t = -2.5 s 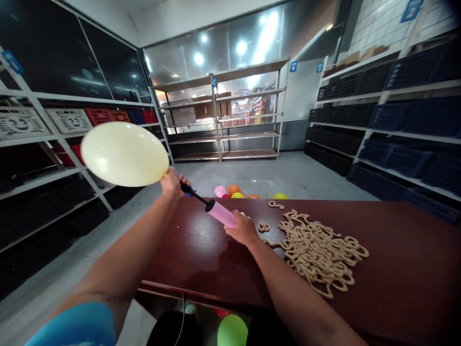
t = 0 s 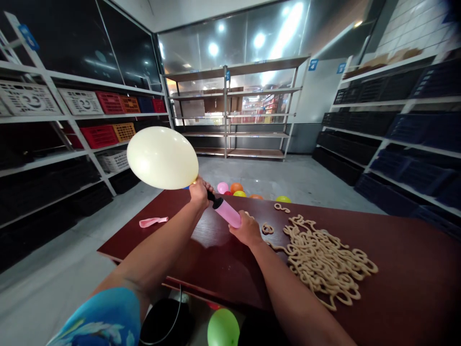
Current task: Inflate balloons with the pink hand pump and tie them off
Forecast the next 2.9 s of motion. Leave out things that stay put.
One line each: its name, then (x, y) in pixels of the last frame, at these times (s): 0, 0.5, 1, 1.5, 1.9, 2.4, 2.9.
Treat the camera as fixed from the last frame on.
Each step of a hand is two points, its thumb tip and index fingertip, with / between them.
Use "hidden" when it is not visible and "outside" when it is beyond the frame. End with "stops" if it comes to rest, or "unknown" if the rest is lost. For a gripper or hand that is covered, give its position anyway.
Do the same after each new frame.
pale yellow balloon: (163, 158) (115, 134) (158, 157) (113, 135) (159, 159) (117, 131) (157, 161)
left hand: (201, 173)/(201, 185) (170, 152)/(169, 162) (201, 174)/(201, 185) (172, 154)/(170, 164) (200, 175)/(200, 185) (172, 152)/(171, 163) (200, 176)/(201, 186)

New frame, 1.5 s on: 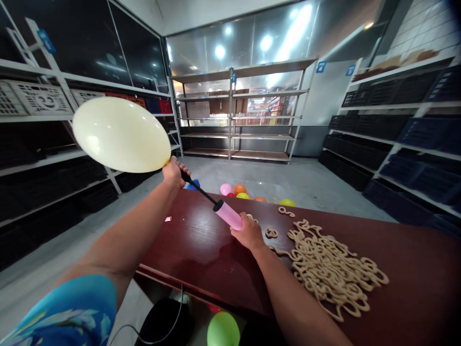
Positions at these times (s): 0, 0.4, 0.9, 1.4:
pale yellow balloon: (122, 135) (164, 159) (125, 131) (163, 161)
left hand: (177, 155)/(175, 165) (204, 175)/(204, 186) (178, 152)/(176, 163) (205, 177)/(205, 187)

